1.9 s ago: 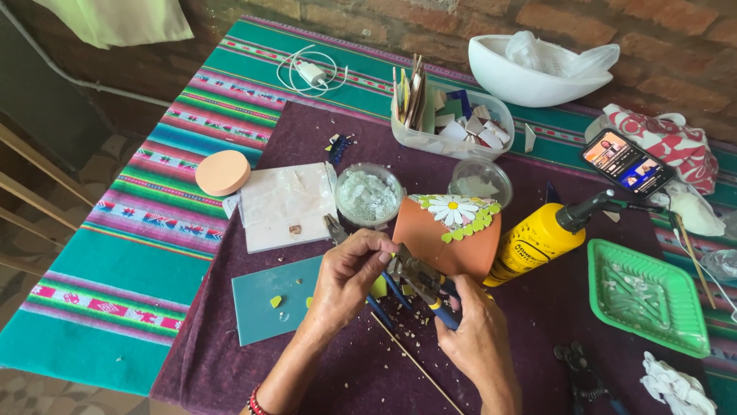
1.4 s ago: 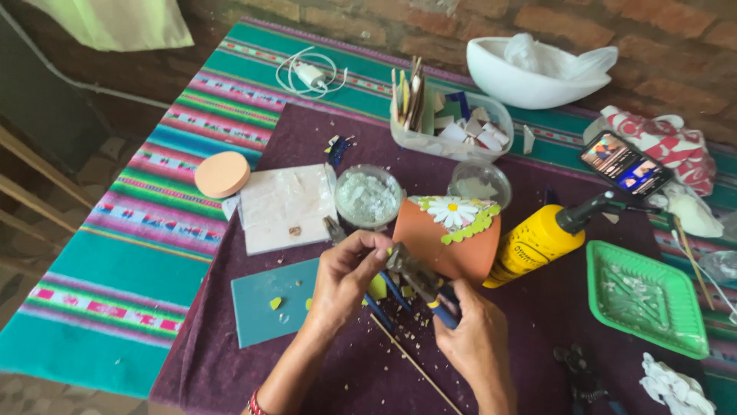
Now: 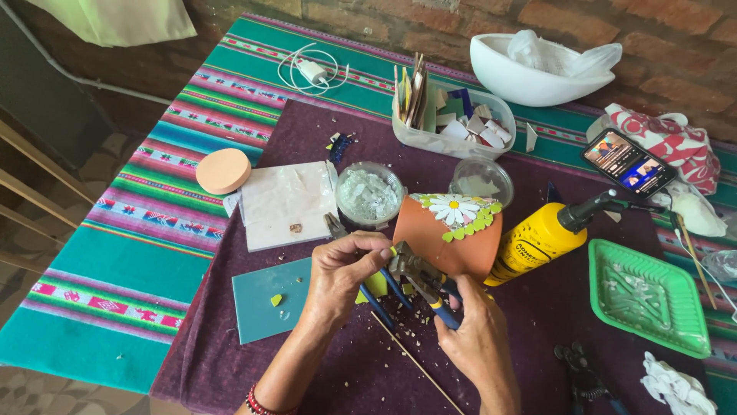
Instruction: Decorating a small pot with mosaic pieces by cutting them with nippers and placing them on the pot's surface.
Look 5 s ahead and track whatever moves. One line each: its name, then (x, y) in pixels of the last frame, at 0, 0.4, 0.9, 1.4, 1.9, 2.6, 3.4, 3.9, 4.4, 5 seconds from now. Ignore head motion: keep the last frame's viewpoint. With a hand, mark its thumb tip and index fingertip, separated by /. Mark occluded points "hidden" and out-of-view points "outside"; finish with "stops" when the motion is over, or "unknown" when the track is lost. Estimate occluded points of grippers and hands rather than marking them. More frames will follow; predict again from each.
left hand: (389, 253)/(389, 248) (384, 247)/(385, 237) (384, 247)/(385, 243) (388, 251)/(388, 246) (388, 252)/(391, 249) (386, 249)/(386, 239) (383, 247)/(389, 230) (386, 248)/(395, 252) (387, 250)/(396, 252) (382, 241)/(386, 245)
right hand: (443, 317)/(448, 290) (439, 314)/(448, 305) (438, 318)/(447, 281) (438, 318)/(448, 279) (440, 317)/(446, 291) (442, 307)/(453, 305) (444, 311)/(451, 279) (440, 319)/(448, 276) (439, 313)/(445, 281) (430, 301)/(447, 290)

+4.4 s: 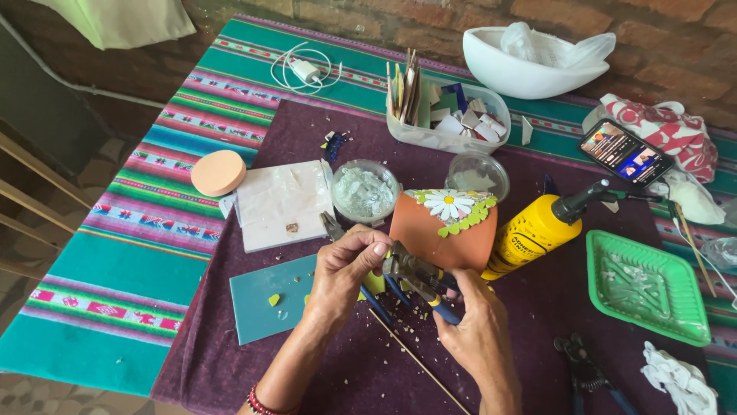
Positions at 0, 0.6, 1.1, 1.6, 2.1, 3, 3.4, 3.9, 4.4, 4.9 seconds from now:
blue-handled nippers with yellow collars: (421, 278) (425, 274) (438, 268) (436, 268) (421, 276) (427, 273) (424, 267) (424, 249) (399, 285) (432, 267)
small lime-green mosaic piece: (388, 252) (386, 244) (385, 243) (386, 241) (386, 250) (378, 238) hidden hidden hidden hidden
left hand: (383, 246)/(392, 248) (377, 237)/(382, 241) (385, 250)/(385, 235) (385, 250)/(383, 235) (382, 251)/(380, 242) (374, 237)/(376, 228) (401, 266)/(408, 260) (382, 229)/(385, 234) (394, 218)/(390, 220) (383, 226)/(387, 214)
right hand: (438, 308)/(443, 276) (428, 297)/(445, 285) (434, 291)/(453, 293) (435, 294)/(453, 297) (434, 308)/(446, 283) (418, 301)/(449, 300) (413, 295)/(440, 275) (399, 294)/(461, 243) (393, 348)/(419, 241) (437, 295)/(448, 277)

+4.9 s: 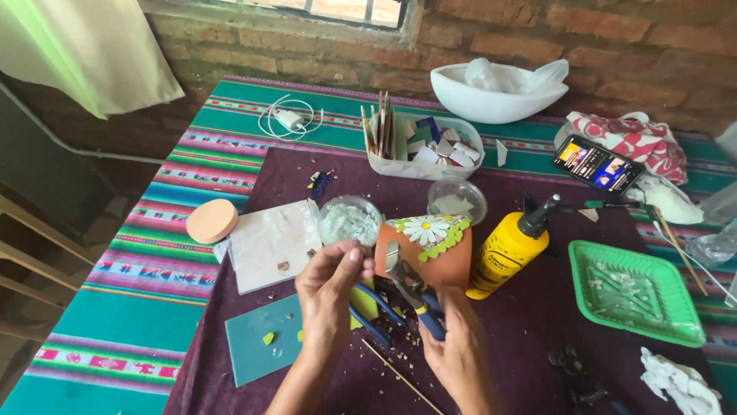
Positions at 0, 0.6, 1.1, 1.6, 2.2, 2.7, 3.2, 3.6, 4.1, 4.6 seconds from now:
left hand: (357, 256)/(360, 246) (370, 265)/(371, 255) (373, 266)/(374, 258) (373, 266)/(371, 260) (374, 268)/(374, 262) (372, 268)/(370, 262) (372, 268)/(370, 264) stops
right hand: (421, 319)/(431, 300) (411, 317)/(428, 284) (411, 318)/(422, 288) (409, 319)/(419, 289) (408, 321)/(414, 284) (410, 324)/(419, 284) (409, 324)/(418, 286) (410, 323)/(416, 292) (405, 323)/(413, 285) (412, 325)/(413, 312)

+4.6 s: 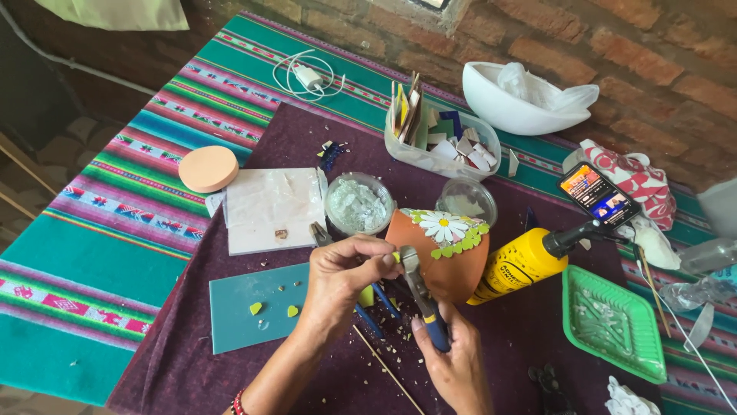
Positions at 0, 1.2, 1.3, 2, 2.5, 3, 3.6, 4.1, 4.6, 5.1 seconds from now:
right hand: (415, 323)/(415, 309) (414, 320)/(430, 283) (414, 319)/(428, 284) (415, 321)/(420, 312) (414, 320)/(423, 287) (417, 325)/(415, 316) (415, 326)/(423, 285) (414, 326)/(420, 303) stops

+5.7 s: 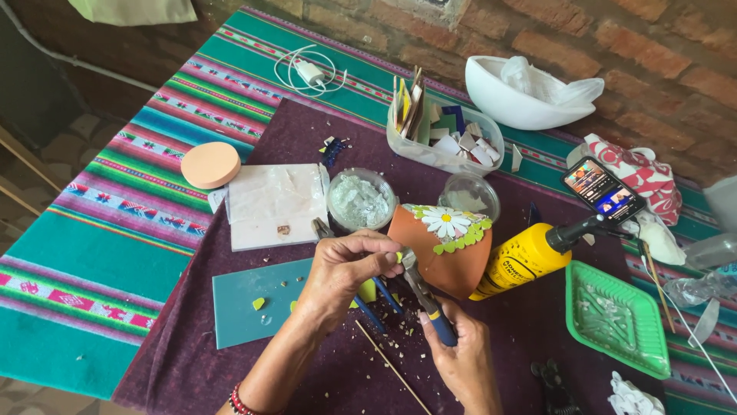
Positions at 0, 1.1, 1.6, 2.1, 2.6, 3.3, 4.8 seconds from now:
blue-handled nippers with yellow collars: (425, 294) (442, 287) (436, 289) (433, 288) (423, 290) (415, 298) (431, 292)
left hand: (394, 257)/(399, 250) (393, 247)/(398, 233) (394, 250)/(394, 241) (392, 247)/(396, 236) (396, 253)/(398, 246) (394, 254)/(400, 247) (375, 284)/(378, 283)
right hand: (421, 318)/(422, 308) (428, 314)/(434, 315) (425, 315)/(430, 295) (423, 316)/(429, 301) (420, 319)/(430, 286) (415, 324)/(427, 282) (421, 323)/(429, 318)

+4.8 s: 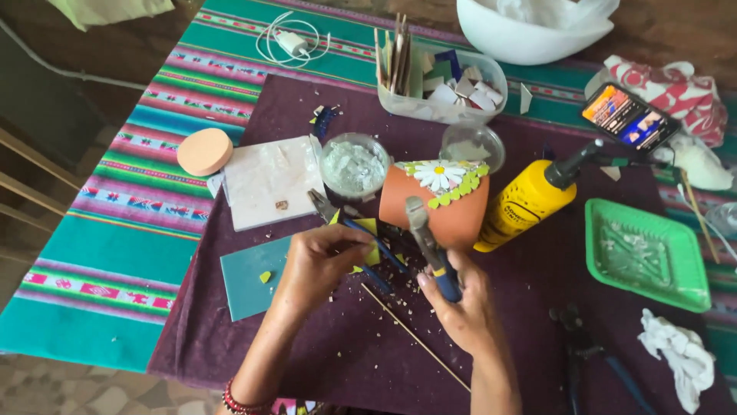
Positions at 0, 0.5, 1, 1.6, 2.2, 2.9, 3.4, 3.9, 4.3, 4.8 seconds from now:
blue-handled nippers with yellow collars: (431, 247) (405, 227) (306, 229) (318, 269) (364, 248) (420, 232) (419, 239) (419, 242) (413, 247) (410, 246)
left hand: (371, 246)/(374, 244) (391, 272)/(394, 256) (310, 276)/(315, 269) (296, 281)/(290, 275) (370, 277)/(369, 281) (398, 272)/(399, 272) (375, 207)/(374, 199) (367, 212)/(368, 204) stops
right hand: (422, 278)/(432, 273) (395, 264)/(400, 251) (317, 265)/(329, 258) (350, 302)/(350, 285) (388, 288)/(386, 266) (429, 266)/(433, 270) (420, 264)/(431, 268) (429, 272)/(439, 242) stops

